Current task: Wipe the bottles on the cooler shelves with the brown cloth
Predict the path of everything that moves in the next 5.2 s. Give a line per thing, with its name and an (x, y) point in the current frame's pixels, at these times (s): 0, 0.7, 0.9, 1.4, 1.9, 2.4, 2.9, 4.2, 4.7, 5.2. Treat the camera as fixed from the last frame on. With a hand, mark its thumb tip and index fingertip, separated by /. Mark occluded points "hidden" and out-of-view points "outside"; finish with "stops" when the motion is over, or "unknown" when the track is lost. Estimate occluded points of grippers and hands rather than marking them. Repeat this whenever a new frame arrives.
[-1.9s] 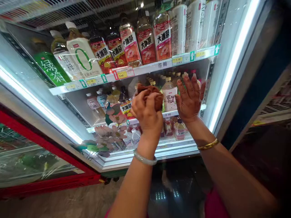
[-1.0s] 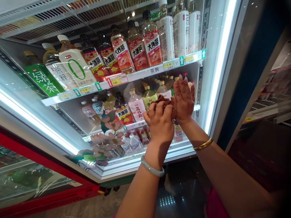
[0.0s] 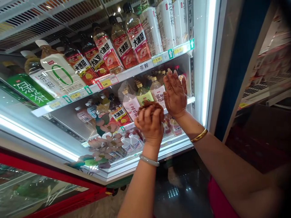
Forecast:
brown cloth: (152, 109) (140, 101) (136, 102) (128, 104) (133, 106) (147, 108) (155, 115) (167, 95) (175, 109) (180, 117)
left hand: (158, 113)/(158, 108) (149, 110)/(150, 101) (140, 109)/(141, 99) (132, 111)/(132, 104) (138, 112)/(139, 106) (153, 113)/(154, 109) (163, 119)/(163, 116) (174, 99)/(173, 96) (181, 116)/(183, 115) (186, 123)/(188, 122)

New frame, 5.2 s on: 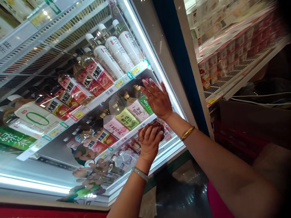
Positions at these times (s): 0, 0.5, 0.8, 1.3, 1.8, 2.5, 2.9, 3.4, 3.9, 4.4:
brown cloth: (154, 129) (142, 108) (144, 113) (148, 107) (161, 109) (153, 123) (149, 96) (138, 109) (135, 111) (149, 109)
left hand: (160, 134)/(162, 132) (146, 112)/(140, 101) (156, 122)/(132, 115) (152, 127)/(135, 117) (155, 126)/(163, 127) (137, 121)/(152, 113) (138, 122)/(119, 112) (138, 126)/(122, 116) (128, 133)/(115, 122) (141, 135)/(130, 125)
right hand: (147, 98)/(138, 88) (148, 103)/(141, 91) (143, 121)/(146, 108) (151, 107)/(147, 99) (158, 107)/(159, 100) (146, 122)/(147, 113) (146, 97)/(146, 87) (138, 109)/(135, 102) (135, 112)/(132, 104) (148, 112)/(144, 105)

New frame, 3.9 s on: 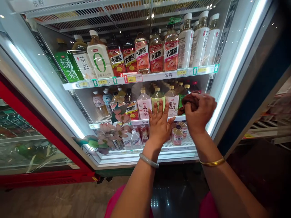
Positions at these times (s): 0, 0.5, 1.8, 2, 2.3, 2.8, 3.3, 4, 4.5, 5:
brown cloth: (190, 102) (200, 108) (193, 128) (197, 120) (181, 129) (172, 125) (170, 124) (170, 117) (169, 113) (178, 107)
left hand: (173, 117)/(168, 101) (175, 125)/(171, 111) (186, 136)/(185, 123) (181, 134)/(179, 120) (172, 132)/(170, 119) (161, 128)/(158, 115) (154, 123)/(148, 110) (155, 120)/(151, 107) (156, 121)/(155, 108) (157, 121)/(155, 108)
right hand: (189, 103)/(191, 95) (196, 110)/(199, 102) (190, 129)/(190, 123) (193, 122)/(196, 116) (177, 128)/(176, 124) (170, 126)/(168, 121) (170, 124)/(167, 119) (170, 117)/(168, 112) (168, 113)/(165, 107) (175, 107)/(176, 101)

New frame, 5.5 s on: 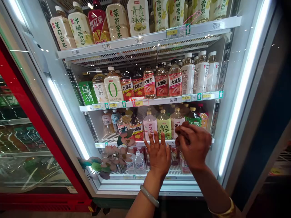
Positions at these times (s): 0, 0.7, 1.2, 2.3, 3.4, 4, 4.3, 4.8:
brown cloth: (183, 134) (177, 135) (180, 135) (193, 106) (201, 60) (160, 72) (157, 64) (133, 67)
left hand: (165, 145)/(162, 133) (168, 144)/(166, 131) (167, 144)/(165, 130) (174, 117)/(178, 100) (172, 91)/(172, 70) (151, 85)/(149, 65) (139, 87)/(136, 67) (125, 93)/(122, 75)
right hand: (181, 133)/(182, 129) (177, 135)/(175, 131) (181, 136)/(179, 130) (193, 105)/(188, 103) (195, 61)/(197, 56) (156, 75)/(156, 69) (149, 66)/(150, 60) (129, 71)/(129, 64)

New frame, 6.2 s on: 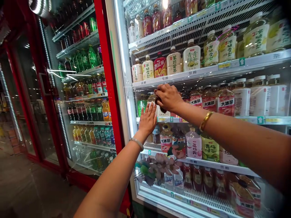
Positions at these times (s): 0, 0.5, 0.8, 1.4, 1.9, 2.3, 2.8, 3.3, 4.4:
brown cloth: (161, 99) (161, 102) (146, 108) (150, 121) (160, 128) (169, 119) (181, 119) (194, 122) (216, 144)
left hand: (155, 115)/(155, 104) (148, 116)/(149, 104) (142, 115)/(141, 104) (142, 117)/(141, 107) (152, 127)/(151, 116) (163, 132)/(164, 120) (167, 131)/(166, 119) (180, 134)/(182, 120) (198, 145)/(196, 131)
right hand: (157, 99)/(156, 95) (160, 114)/(153, 107) (144, 114)/(143, 108) (150, 125)/(148, 123) (161, 133)/(159, 131) (169, 124)/(166, 122) (184, 127)/(180, 125) (196, 129)/(192, 128) (219, 150)/(213, 147)

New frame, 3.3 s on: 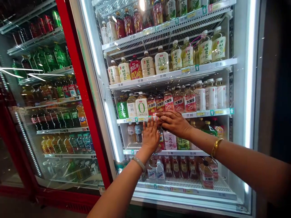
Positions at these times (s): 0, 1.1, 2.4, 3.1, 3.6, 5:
brown cloth: (164, 120) (182, 136) (203, 137) (198, 144) (202, 145) (217, 140)
left hand: (155, 131)/(156, 119) (170, 139)/(167, 127) (187, 150)/(187, 136) (187, 149)/(185, 135) (191, 151)/(190, 136) (194, 153)/(194, 137)
right hand: (165, 126)/(162, 125) (184, 140)/(179, 139) (202, 140)/(201, 136) (199, 145)/(198, 143) (204, 144)/(202, 143) (218, 142)/(216, 137)

